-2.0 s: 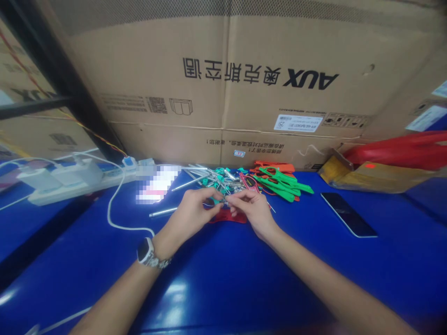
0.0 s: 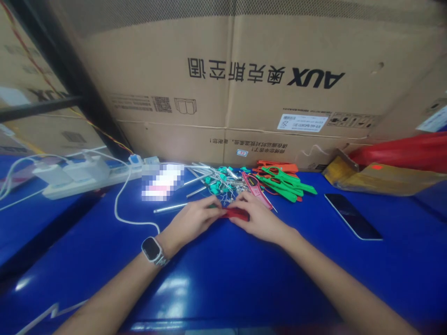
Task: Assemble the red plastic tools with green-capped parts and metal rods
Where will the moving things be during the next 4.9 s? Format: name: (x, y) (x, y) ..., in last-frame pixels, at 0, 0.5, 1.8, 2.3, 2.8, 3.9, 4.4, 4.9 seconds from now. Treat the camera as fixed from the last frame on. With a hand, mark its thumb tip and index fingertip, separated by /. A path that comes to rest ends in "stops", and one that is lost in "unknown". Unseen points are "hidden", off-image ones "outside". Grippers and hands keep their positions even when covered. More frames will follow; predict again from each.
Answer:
red plastic tool shell: (232, 214) (232, 214) (227, 214) (225, 214) (216, 215) (218, 215) (218, 215) (227, 215)
left hand: (222, 216)/(228, 217) (222, 217)/(231, 218) (208, 209)/(223, 204) (214, 222)/(216, 207) (213, 220)/(211, 220) (213, 217)/(215, 220) (214, 218)/(214, 220) (225, 223)/(227, 222)
right hand: (231, 219)/(226, 211) (231, 220)/(225, 212) (234, 219)/(226, 212) (234, 219)/(228, 211) (221, 211)/(219, 211) (222, 212)/(223, 210) (221, 213)/(224, 214) (230, 217)/(224, 203)

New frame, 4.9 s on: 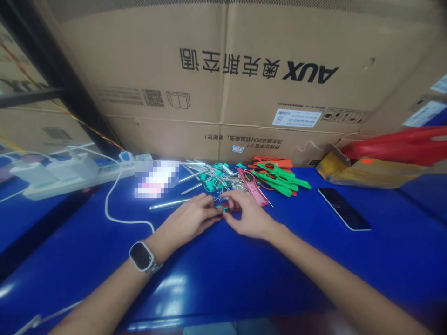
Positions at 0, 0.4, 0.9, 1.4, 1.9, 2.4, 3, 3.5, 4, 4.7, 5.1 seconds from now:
green-capped part with wires: (221, 208) (223, 208) (219, 208) (219, 209) (218, 209) (219, 208) (214, 209) (210, 210) stops
silver metal rod: (170, 204) (170, 204) (170, 204) (170, 204) (170, 204) (170, 204) (170, 204) (155, 206) (149, 208) stops
left hand: (221, 219)/(223, 218) (219, 217)/(220, 218) (216, 217)/(219, 205) (216, 210)/(216, 207) (211, 204)/(215, 206) (200, 214)/(215, 210) (222, 219)/(226, 212) (207, 202)/(212, 201) (192, 198)/(199, 196) (203, 205)/(210, 202) (217, 219)/(219, 212)
right hand: (227, 213)/(220, 199) (234, 218)/(230, 212) (235, 217)/(229, 211) (235, 218)/(228, 211) (235, 219)/(228, 210) (235, 220)/(228, 210) (231, 222)/(227, 214) (234, 200)/(231, 199) (230, 202)/(226, 200) (227, 212)/(219, 209) (226, 216)/(219, 214)

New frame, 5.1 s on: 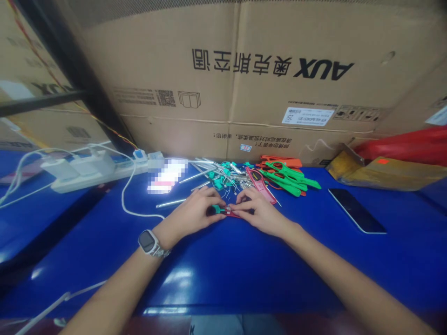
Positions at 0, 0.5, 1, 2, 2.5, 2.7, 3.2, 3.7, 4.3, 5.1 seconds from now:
red plastic tool shell: (230, 212) (230, 209) (225, 208) (219, 210) (223, 209) (223, 208) (220, 208) (225, 208) stops
silver metal rod: (172, 203) (172, 203) (157, 205) (173, 195) (178, 195) (180, 194) (182, 195) (179, 195) (180, 195) (184, 196)
left hand: (225, 215)/(227, 209) (220, 203)/(221, 197) (204, 198)/(209, 197) (196, 202)/(208, 198) (212, 199)/(214, 200) (211, 198)/(215, 198) (212, 198)/(216, 199) (212, 197)/(215, 199) (211, 201)/(214, 200) (213, 203)/(213, 201)
right hand: (234, 213)/(227, 211) (241, 215)/(230, 206) (241, 210)/(229, 206) (221, 210)/(219, 205) (220, 211)/(220, 204) (224, 206)/(220, 203) (220, 199)/(221, 201) (221, 198)/(223, 201) (226, 200)/(224, 200) (229, 203)/(226, 205)

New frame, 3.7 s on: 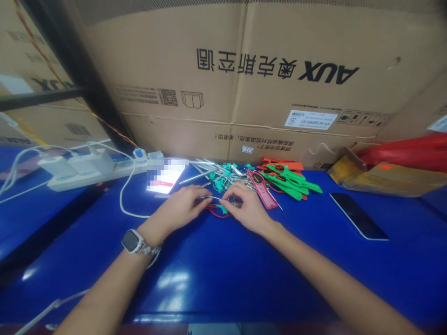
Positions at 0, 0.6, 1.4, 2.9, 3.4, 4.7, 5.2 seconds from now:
red plastic tool shell: (223, 211) (223, 211) (223, 211) (229, 212) (230, 212) (236, 212) (236, 213)
silver metal rod: (180, 196) (181, 197) (185, 198) (168, 202) (175, 209) stops
left hand: (212, 199)/(215, 201) (212, 203)/(215, 202) (214, 205)/(214, 202) (211, 206)/(218, 211) (218, 211)/(217, 213) (229, 219)/(233, 211) (230, 218)/(234, 212)
right hand: (222, 200)/(224, 203) (227, 202)/(225, 203) (229, 205)/(226, 207) (231, 206)/(229, 210) (230, 207)/(230, 208) (241, 211)/(232, 213) (241, 212)/(236, 212)

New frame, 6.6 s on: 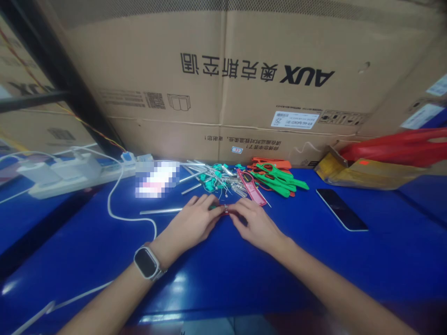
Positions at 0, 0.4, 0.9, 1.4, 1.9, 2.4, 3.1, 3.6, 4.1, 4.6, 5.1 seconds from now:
red plastic tool shell: (226, 211) (227, 213) (227, 212) (227, 212) (228, 212) (228, 212) (223, 213) (214, 213) (218, 212) stops
silver metal rod: (161, 211) (161, 211) (161, 211) (161, 211) (161, 211) (161, 211) (164, 211) (166, 210) (170, 208) (169, 204) (167, 200)
left hand: (218, 217)/(225, 211) (219, 216)/(224, 213) (220, 216)/(225, 213) (219, 216)/(226, 212) (220, 216)/(229, 213) (221, 216)/(233, 212) (205, 222)/(208, 202) (187, 211)/(201, 207) (181, 211)/(193, 207) (189, 211)/(199, 209) (206, 209)/(199, 209)
right hand: (232, 215)/(225, 213) (232, 215)/(227, 215) (231, 210)/(231, 215) (233, 210)/(231, 215) (233, 210)/(231, 215) (234, 210)/(231, 215) (232, 211)/(228, 205) (210, 219)/(206, 205) (203, 213)/(199, 210) stops

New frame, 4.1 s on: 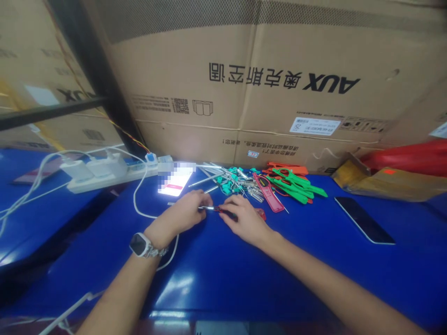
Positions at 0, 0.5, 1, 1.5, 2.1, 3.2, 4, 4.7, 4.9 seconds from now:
green-capped part with wires: (233, 217) (234, 216) (233, 214) (234, 214) (233, 212) (235, 212) (236, 209) stops
left hand: (200, 211)/(211, 208) (208, 210)/(217, 209) (225, 210)/(217, 210) (221, 206)/(222, 206) (214, 209)/(217, 209) (212, 206)/(217, 207) (213, 205)/(219, 202) (216, 206)/(222, 204) (213, 210)/(222, 206)

